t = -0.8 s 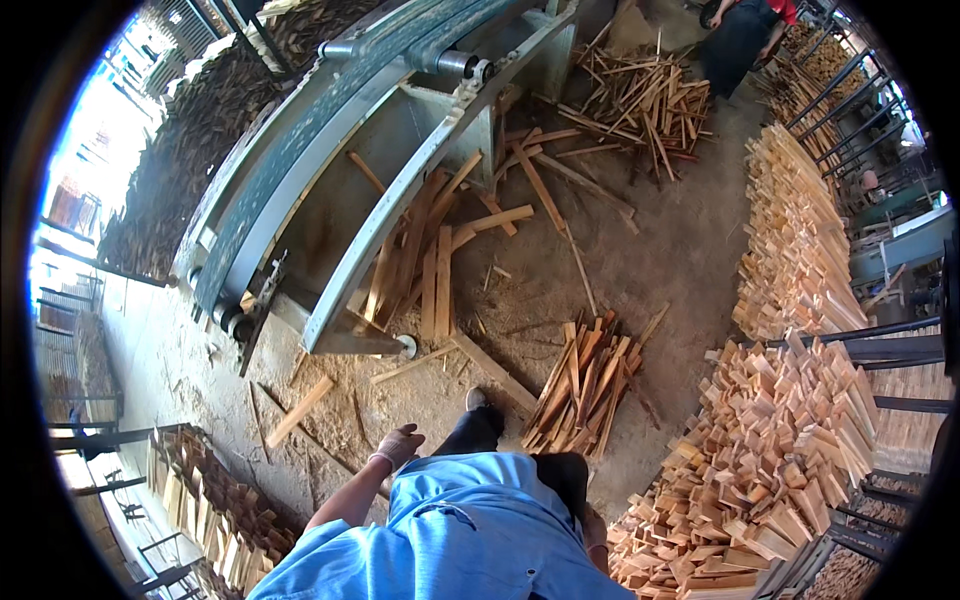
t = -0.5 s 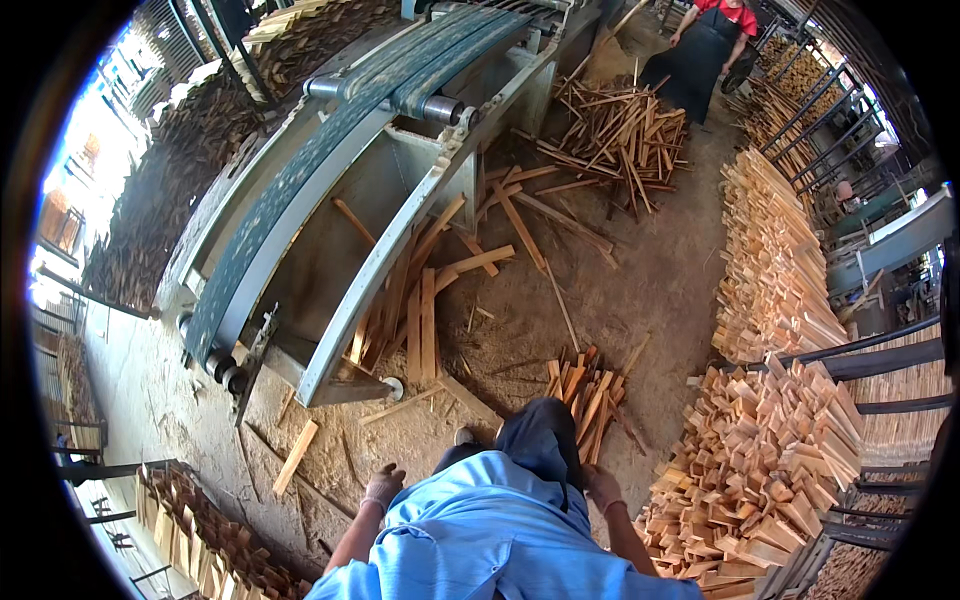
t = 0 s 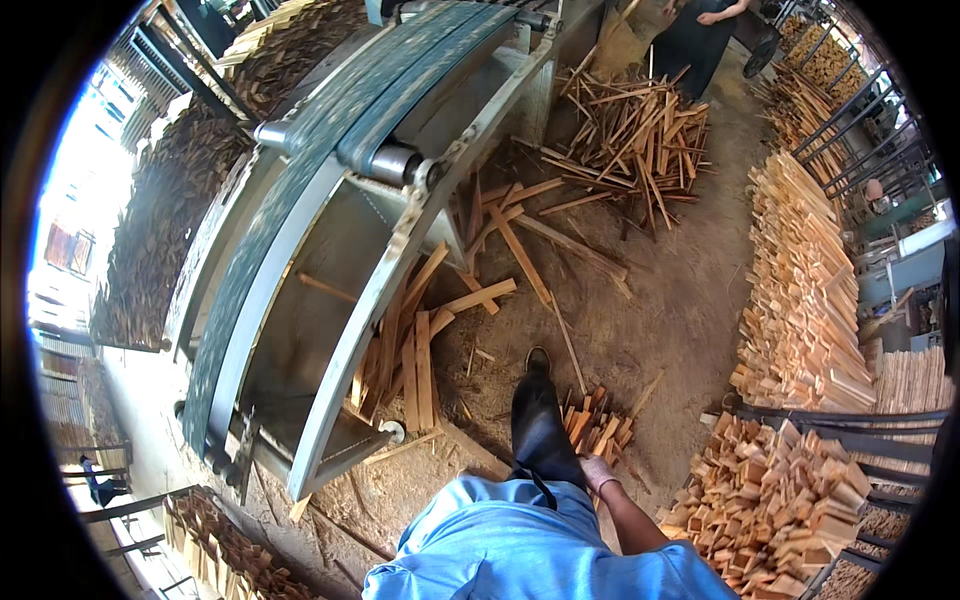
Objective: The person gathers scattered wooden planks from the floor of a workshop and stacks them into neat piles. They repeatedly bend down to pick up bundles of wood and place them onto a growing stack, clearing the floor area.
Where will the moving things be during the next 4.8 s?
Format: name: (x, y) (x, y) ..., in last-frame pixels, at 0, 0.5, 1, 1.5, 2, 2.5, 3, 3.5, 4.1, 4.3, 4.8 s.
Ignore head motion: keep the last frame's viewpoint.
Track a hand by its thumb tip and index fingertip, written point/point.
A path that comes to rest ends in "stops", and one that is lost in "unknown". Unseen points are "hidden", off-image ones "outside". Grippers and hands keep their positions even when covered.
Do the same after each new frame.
bundle of wooden slats: (480, 219) (480, 219) (480, 219) (480, 219) (482, 216) (486, 229) (497, 233) (545, 231) (642, 102) (652, 96) hidden
left hand: (412, 540)/(406, 533) (461, 435)/(457, 431) (476, 393)/(474, 392) (508, 282)/(495, 284) (477, 265)/(455, 243) (492, 253)/(473, 255) (500, 254)/(495, 259) (562, 277)/(548, 282) (651, 135)/(634, 110) (645, 201)/(633, 183) (633, 219)/(613, 211)
right hand: (575, 451)/(580, 453) (645, 351)/(645, 359) (630, 375)/(630, 379) (627, 309)/(643, 304) (643, 297)/(662, 301) (640, 289)/(659, 294) (649, 289)/(666, 294) (633, 299)/(644, 296) (622, 295)/(638, 300) (632, 289)/(639, 297) (681, 298)/(684, 308)

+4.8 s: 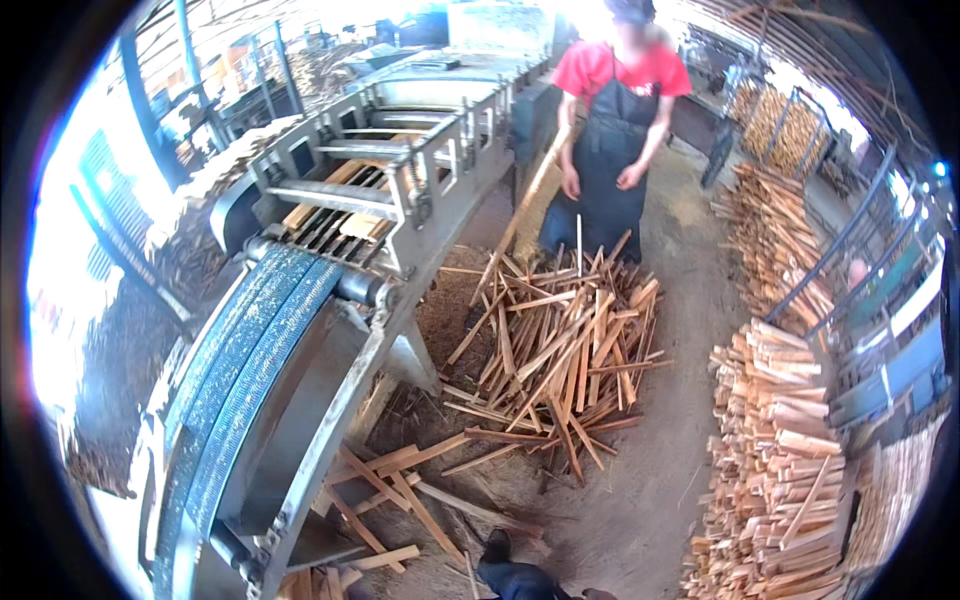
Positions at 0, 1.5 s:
left hand: (498, 554)/(480, 534) outside
right hand: (571, 599)/(584, 595) (659, 597)/(662, 594)

